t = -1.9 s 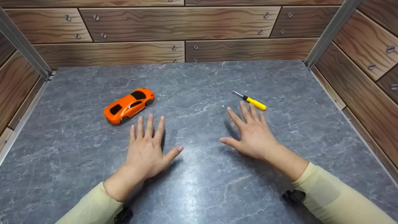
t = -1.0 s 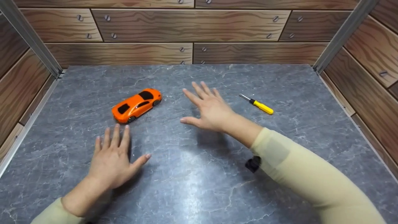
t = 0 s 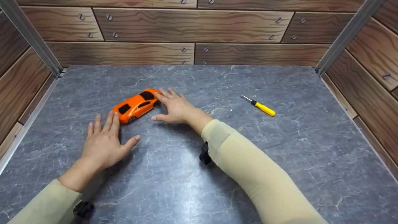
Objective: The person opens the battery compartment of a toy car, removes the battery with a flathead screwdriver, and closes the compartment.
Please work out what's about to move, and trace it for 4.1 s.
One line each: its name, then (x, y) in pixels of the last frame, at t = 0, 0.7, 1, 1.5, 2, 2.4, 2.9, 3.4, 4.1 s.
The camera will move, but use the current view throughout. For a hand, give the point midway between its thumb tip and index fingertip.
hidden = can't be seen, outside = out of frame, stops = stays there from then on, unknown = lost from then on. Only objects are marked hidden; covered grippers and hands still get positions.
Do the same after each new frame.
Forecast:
orange toy car: (138, 106) (138, 106) (143, 106) (157, 106) (175, 108) (186, 111) (194, 117) (201, 122) (204, 129)
right hand: (161, 108) (161, 112) (165, 113) (179, 115) (197, 118) (206, 124) (215, 132) (221, 139) (225, 149)

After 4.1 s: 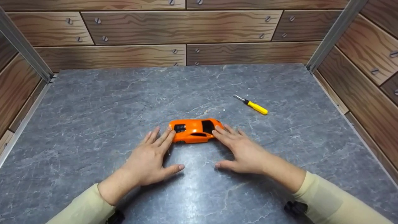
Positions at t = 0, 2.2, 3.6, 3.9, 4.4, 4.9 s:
left hand: (185, 150) (180, 136) (183, 140) stops
right hand: (219, 150) (227, 133) (225, 136) stops

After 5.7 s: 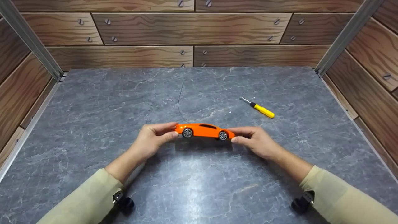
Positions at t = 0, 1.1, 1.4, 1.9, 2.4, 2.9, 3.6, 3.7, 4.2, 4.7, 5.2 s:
right hand: (233, 138) (237, 131) (238, 129) (238, 126) (238, 129) (237, 130) (236, 130) (236, 130) (235, 129) (238, 129) (242, 127)

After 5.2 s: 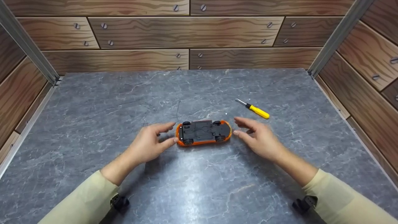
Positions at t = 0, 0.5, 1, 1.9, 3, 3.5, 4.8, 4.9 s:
left hand: (184, 134) (187, 146) (188, 149) (192, 165) (206, 176) (210, 179) (203, 146) (202, 143)
right hand: (238, 128) (230, 140) (228, 146) (223, 132) unknown

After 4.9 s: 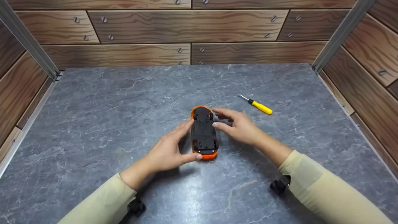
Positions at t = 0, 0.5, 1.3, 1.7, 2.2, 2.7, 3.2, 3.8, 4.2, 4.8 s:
right hand: (218, 120) (215, 124) (215, 126) (214, 127) (214, 128) (214, 129) (214, 129) (213, 129) (213, 129) (215, 126)

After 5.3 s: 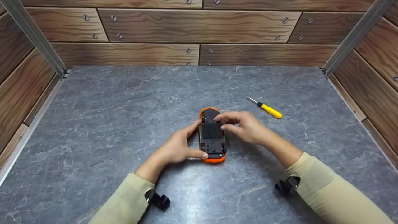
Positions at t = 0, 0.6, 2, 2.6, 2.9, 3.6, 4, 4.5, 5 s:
black battery cover: (212, 131) (212, 130) (238, 110) (234, 112) stops
right hand: (223, 127) (224, 126) (250, 117) (245, 118) (244, 119) (243, 121) (253, 113) (269, 104) (267, 108)

